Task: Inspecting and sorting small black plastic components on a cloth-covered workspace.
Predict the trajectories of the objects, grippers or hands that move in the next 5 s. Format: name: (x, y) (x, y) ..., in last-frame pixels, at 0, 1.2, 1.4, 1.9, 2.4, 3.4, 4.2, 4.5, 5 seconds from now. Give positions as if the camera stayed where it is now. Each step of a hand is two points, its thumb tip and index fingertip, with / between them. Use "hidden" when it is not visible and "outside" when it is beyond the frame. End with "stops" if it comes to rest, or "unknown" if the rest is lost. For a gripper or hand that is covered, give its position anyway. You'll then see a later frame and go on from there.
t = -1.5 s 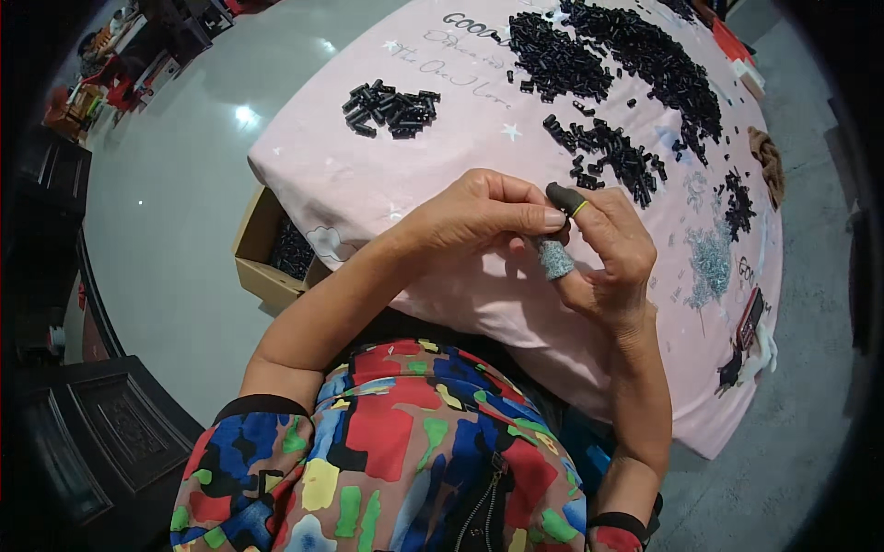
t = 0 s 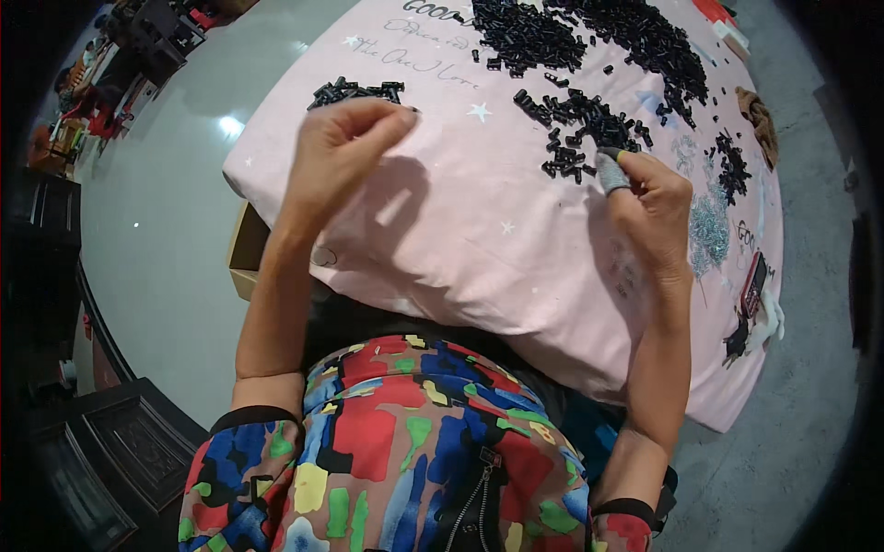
black plastic plunger: hidden hidden hidden hidden hidden (567, 138) (563, 174) stops
left hand: (410, 122)/(415, 123) (545, 140)/(554, 132) (560, 146)/(570, 133) (552, 154)/(558, 144) (571, 141)/(576, 131) (566, 139)/(568, 138) (551, 172)/(561, 164) (549, 178)/(557, 173) (545, 171)/(551, 168)
right hand: (608, 176)/(605, 164) (620, 177)/(608, 163) (620, 176)/(610, 167) (620, 176)/(612, 164) (624, 182)/(618, 176) (610, 164)/(599, 148) (586, 177)/(578, 155) (584, 183)/(573, 162) (586, 184)/(573, 156)

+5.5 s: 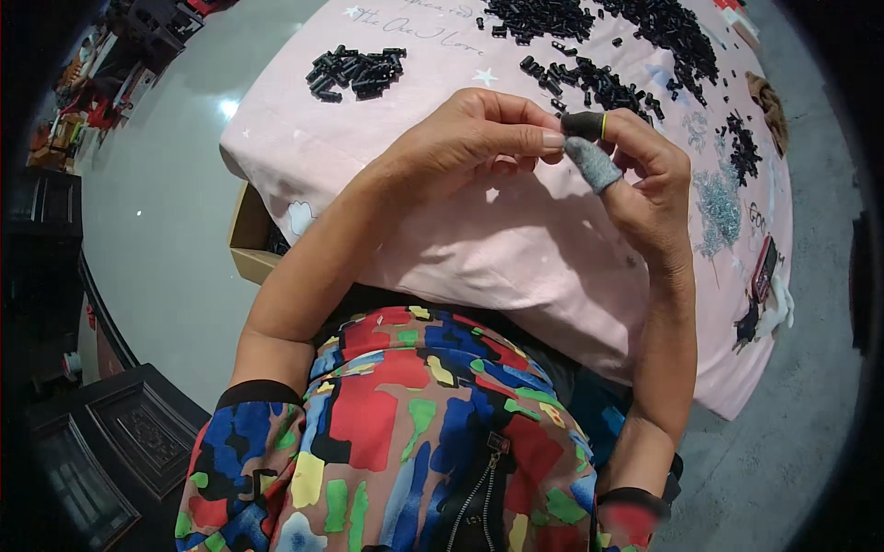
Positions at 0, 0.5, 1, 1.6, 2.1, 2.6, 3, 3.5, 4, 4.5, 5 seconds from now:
black plastic plunger: (564, 141) (558, 124) (512, 119) (509, 124) (529, 127) (557, 155) (557, 159) (553, 150) (540, 145) (545, 142) (556, 145)
black plastic barrel: hidden hidden hidden hidden hidden hidden hidden hidden (607, 133) (597, 107) (575, 132)
left hand: (556, 141)/(560, 140) (559, 137)/(562, 124) (505, 124)/(511, 116) (504, 129)/(508, 124) (517, 132)/(529, 121) (544, 158)/(557, 146) (545, 162)/(553, 151) (535, 146)/(548, 145) (528, 147)/(547, 138) (534, 146)/(552, 138) (541, 144)/(561, 137)
right hand: (589, 150)/(575, 124) (628, 132)/(617, 103) (640, 152)/(626, 135) (667, 206)/(662, 197) (649, 178)/(639, 159) (591, 161)/(577, 133) (596, 170)/(575, 140) (599, 159)/(579, 125) (623, 145)/(618, 136) (612, 128)/(589, 103) (590, 144)/(572, 116)

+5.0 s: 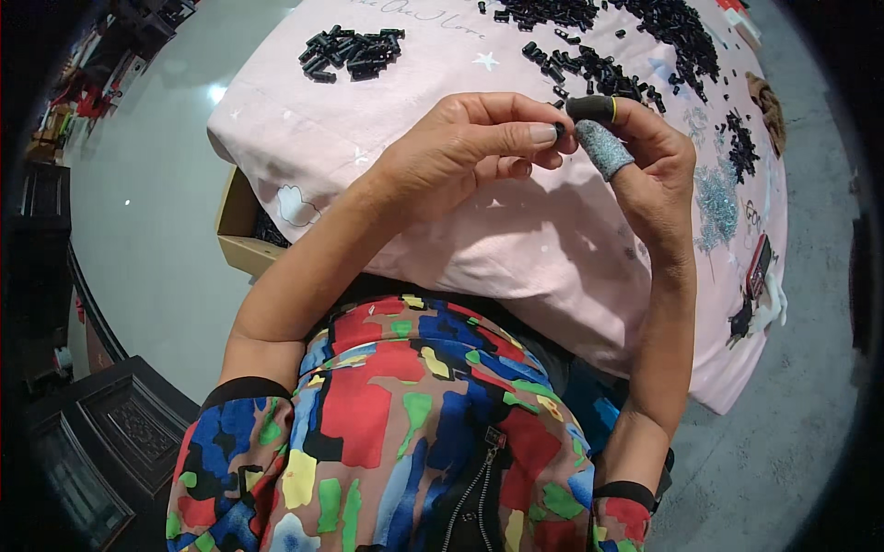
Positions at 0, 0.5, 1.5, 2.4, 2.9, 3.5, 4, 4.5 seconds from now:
black plastic barrel: (577, 119) (572, 124) (562, 121) (566, 127) (562, 133) (556, 147) (558, 153) hidden
left hand: (544, 129)/(563, 124) (542, 140)/(557, 126) (540, 139)/(550, 129) (536, 125)/(549, 125) (537, 122)/(554, 130) (543, 133)/(554, 149) stops
right hand: (593, 132)/(576, 103) (589, 135)/(580, 110) (569, 138)/(563, 116) (557, 154)/(558, 112) (557, 155)/(565, 108) (554, 163)/(558, 116) (563, 167)/(569, 139) (559, 163)/(564, 135)

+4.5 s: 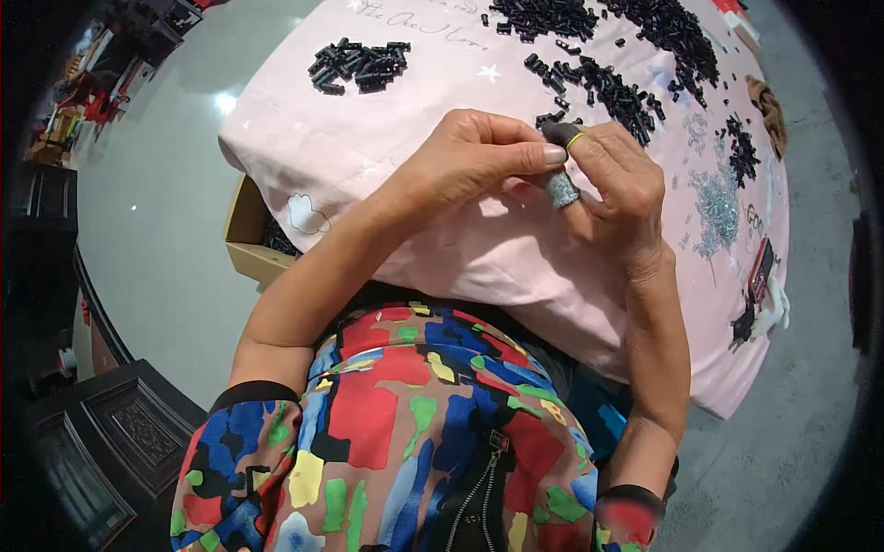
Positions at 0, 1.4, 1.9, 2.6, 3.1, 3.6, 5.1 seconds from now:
small pile of black cord locks: (358, 66) (373, 53) (364, 55) stops
open cardboard box: (258, 235) (258, 235) (258, 235) (258, 235) (261, 228) (286, 208) (286, 208)
left hand: (550, 151)/(559, 162) (379, 74)/(353, 27) (353, 73)/(335, 27) (317, 257)/(315, 237) (336, 229)/(339, 211) (339, 152)/(352, 163) (525, 148)/(539, 136)
right hand: (562, 172)/(567, 144) (619, 205)/(620, 182) (621, 223)/(614, 189) (615, 182)/(612, 158) (616, 190)/(611, 161) (616, 167)/(613, 145) (656, 226)/(653, 212)

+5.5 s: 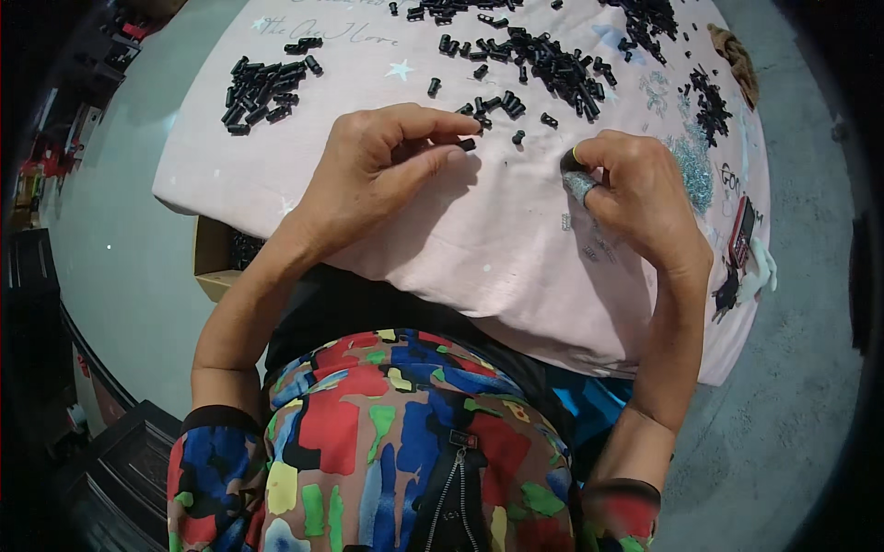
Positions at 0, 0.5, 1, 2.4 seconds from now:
black plastic plunger: (467, 145) (489, 145) (489, 142) (487, 137)
left hand: (454, 157)/(470, 134) (477, 157)/(495, 136) (478, 154)/(496, 132) (476, 151)/(490, 129)
right hand: (596, 179)/(586, 164) (590, 178)/(579, 151) (580, 164)/(563, 133) (560, 134)/(553, 108)

